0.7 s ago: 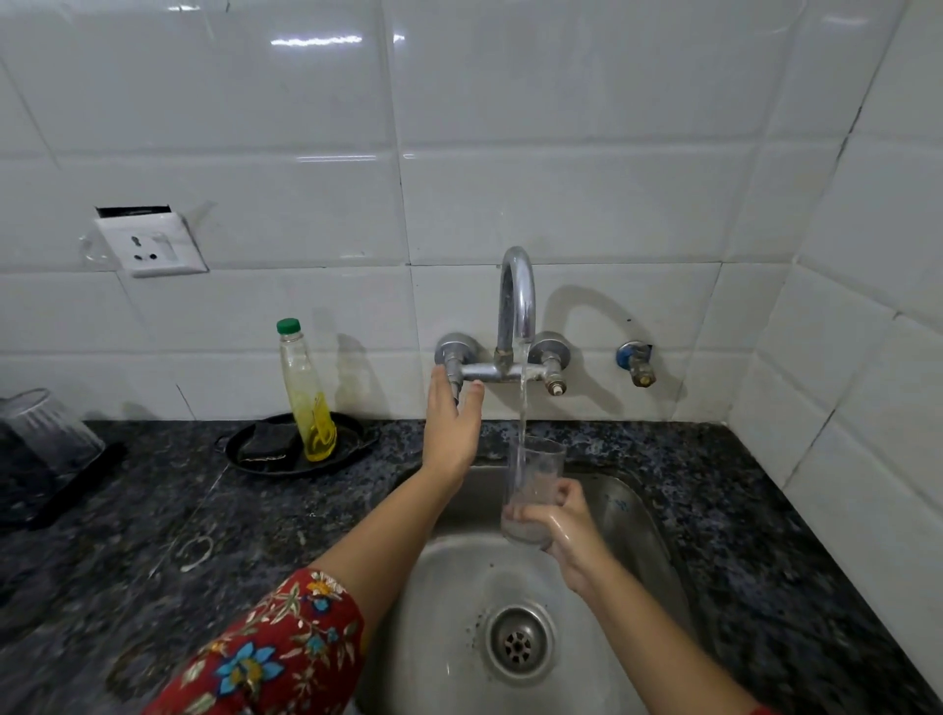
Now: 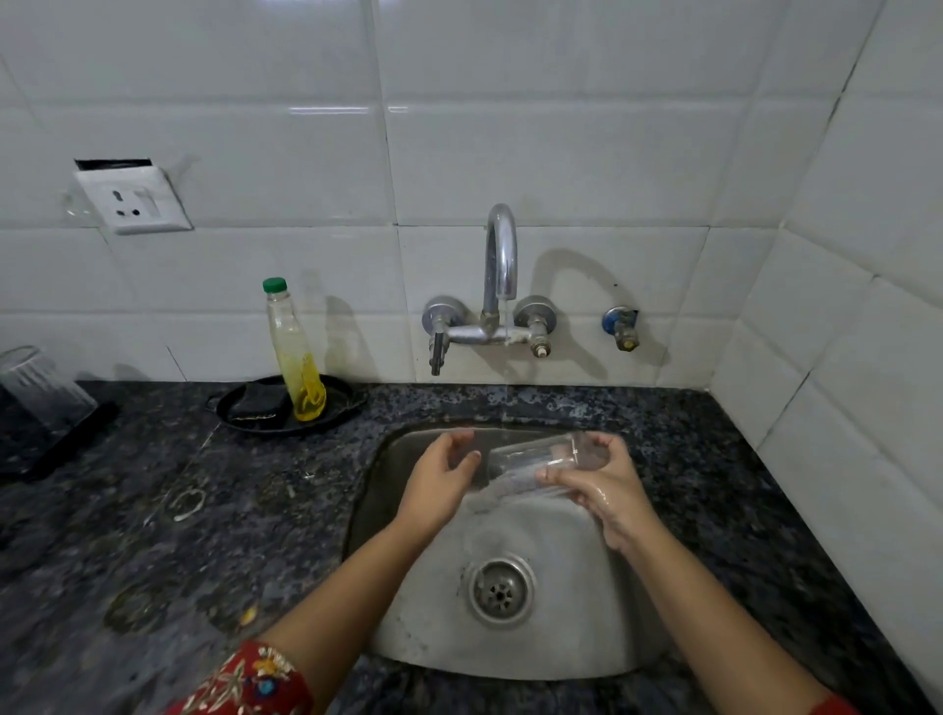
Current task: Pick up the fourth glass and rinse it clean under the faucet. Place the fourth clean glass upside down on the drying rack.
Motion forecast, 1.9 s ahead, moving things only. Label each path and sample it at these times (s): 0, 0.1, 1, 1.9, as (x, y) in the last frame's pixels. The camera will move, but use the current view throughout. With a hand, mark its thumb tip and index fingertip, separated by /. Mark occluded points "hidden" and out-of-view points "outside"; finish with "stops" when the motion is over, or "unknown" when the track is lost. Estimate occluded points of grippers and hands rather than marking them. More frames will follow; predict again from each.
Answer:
clear drinking glass: (541, 463) (542, 458) (304, 406) outside
left hand: (477, 451)/(473, 435) (481, 462)/(481, 448) (207, 395)/(216, 385) outside
right hand: (532, 478)/(573, 436) (530, 472)/(571, 423) (317, 391)/(313, 408) outside

